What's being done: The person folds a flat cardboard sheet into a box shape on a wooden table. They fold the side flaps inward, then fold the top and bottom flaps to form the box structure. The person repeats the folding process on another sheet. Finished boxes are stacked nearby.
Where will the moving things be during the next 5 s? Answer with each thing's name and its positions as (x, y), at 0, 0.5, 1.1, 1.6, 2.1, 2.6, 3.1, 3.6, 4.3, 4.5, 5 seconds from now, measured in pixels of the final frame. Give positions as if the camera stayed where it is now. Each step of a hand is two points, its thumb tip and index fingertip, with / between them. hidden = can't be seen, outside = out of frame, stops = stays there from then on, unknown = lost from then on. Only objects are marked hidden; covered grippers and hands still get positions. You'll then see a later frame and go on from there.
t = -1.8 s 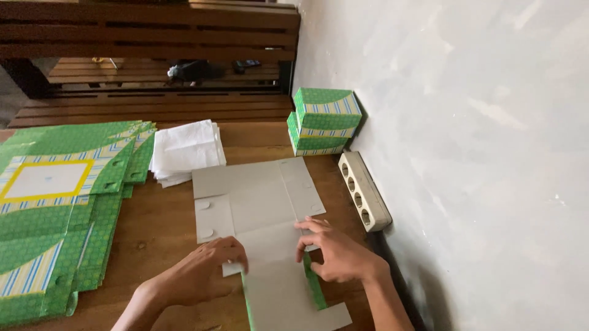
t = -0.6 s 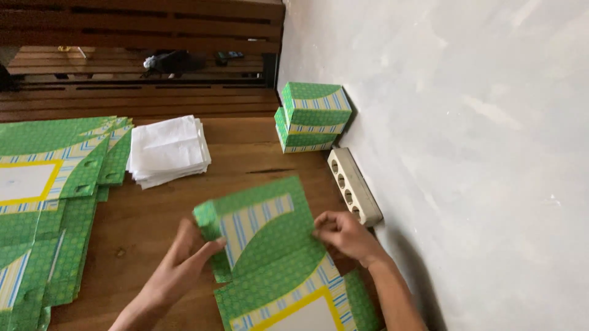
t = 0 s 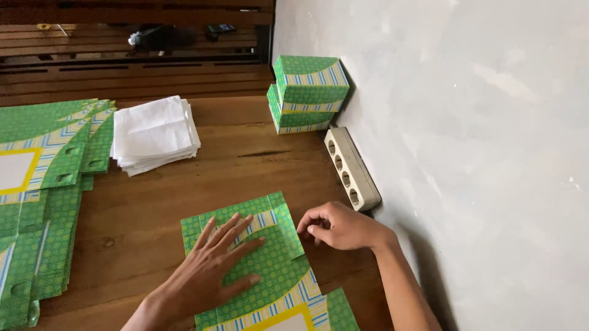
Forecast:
left hand: (259, 280)/(265, 239) (264, 285)/(276, 235) (273, 256)/(267, 244) stops
right hand: (307, 229)/(299, 236) (281, 230)/(277, 229) (273, 210)/(267, 199) (277, 241)/(261, 192) (283, 265)/(260, 190) (275, 213)/(261, 196) (274, 219)/(261, 195) (281, 258)/(260, 191) (274, 211)/(261, 194) (275, 214)/(261, 194) (281, 254)/(261, 191)

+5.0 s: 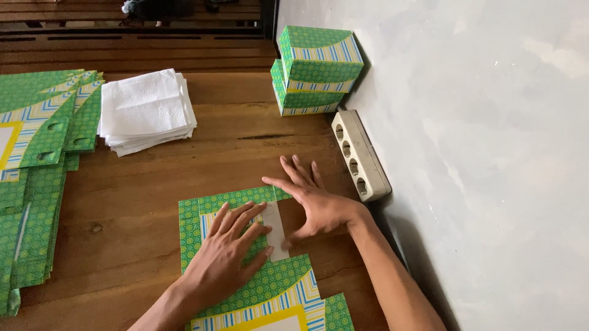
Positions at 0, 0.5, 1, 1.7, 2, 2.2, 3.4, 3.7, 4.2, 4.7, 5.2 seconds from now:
left hand: (272, 250)/(268, 233) (228, 231)/(222, 195) (217, 254)/(193, 206) (201, 244)/(177, 222) (211, 247)/(184, 218) (212, 246)/(183, 221) (216, 245)/(189, 218) (217, 233)/(190, 218) (190, 232)/(182, 206) (219, 253)/(213, 210) (203, 227)/(196, 204)
right hand: (281, 247)/(261, 178) (278, 201)/(262, 184) (240, 235)/(213, 237) (235, 232)/(217, 228) (236, 231)/(216, 228) (235, 231)/(216, 228) (233, 233)/(216, 233) (231, 237)/(213, 237) (234, 236)/(215, 237) (219, 253)/(213, 211) (216, 266)/(208, 217)

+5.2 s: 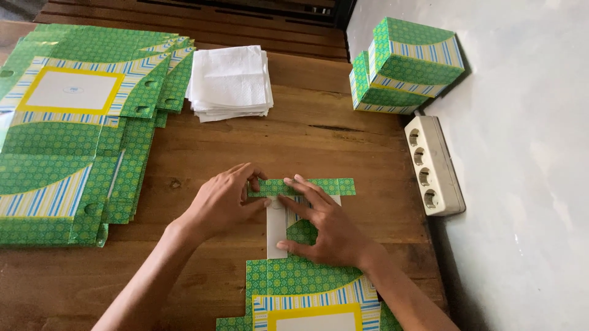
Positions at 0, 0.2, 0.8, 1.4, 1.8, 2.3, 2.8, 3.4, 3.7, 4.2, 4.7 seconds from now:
left hand: (266, 205)/(262, 181) (268, 225)/(265, 184) (268, 220)/(262, 187) (268, 202)/(265, 179) (266, 242)/(262, 193) (268, 236)/(262, 192) (267, 198)/(262, 185) (268, 226)/(259, 191) (268, 252)/(266, 192) (279, 243)/(267, 177) (259, 225)/(261, 217)
right hand: (278, 245)/(276, 196) (279, 246)/(276, 197) (278, 253)/(272, 207) (280, 249)/(274, 229) (280, 249)/(276, 227) (280, 250)/(276, 227) (280, 249)/(276, 227) (282, 249)/(275, 227) (282, 248)/(275, 227) (316, 222)/(304, 193) (358, 205)/(359, 166)

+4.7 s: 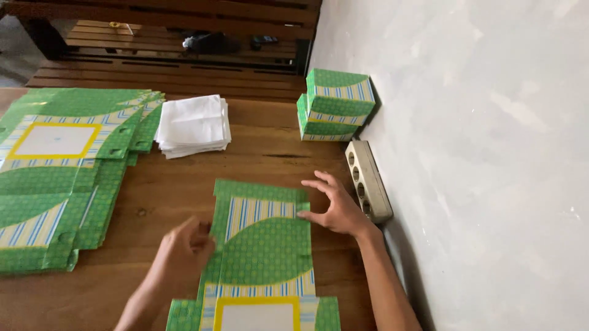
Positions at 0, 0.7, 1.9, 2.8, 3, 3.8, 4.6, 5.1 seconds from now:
green patterned cardboard box sheet with grey back: (261, 263) (254, 95) (247, 224) (241, 246) (243, 247) (241, 245) (241, 240) (241, 240)
left hand: (214, 239)/(217, 232) (176, 105)/(184, 87) unknown
right hand: (299, 215)/(300, 182) (312, 182)/(300, 184) (307, 225)/(312, 229) (290, 243)/(297, 227) (288, 243)/(295, 226) (272, 234)/(266, 231) (268, 231)/(275, 204) (273, 259)/(274, 204)

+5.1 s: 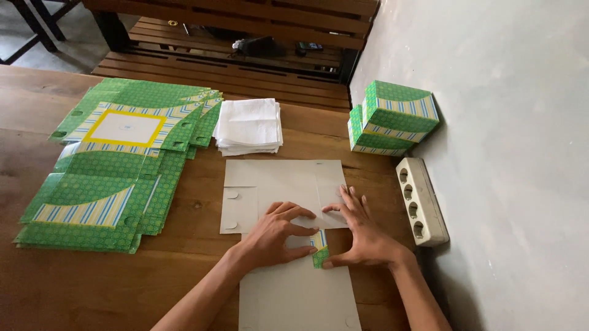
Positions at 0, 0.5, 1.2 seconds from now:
right hand: (321, 270)/(323, 213) (320, 229)/(324, 213) (323, 267)/(320, 214)

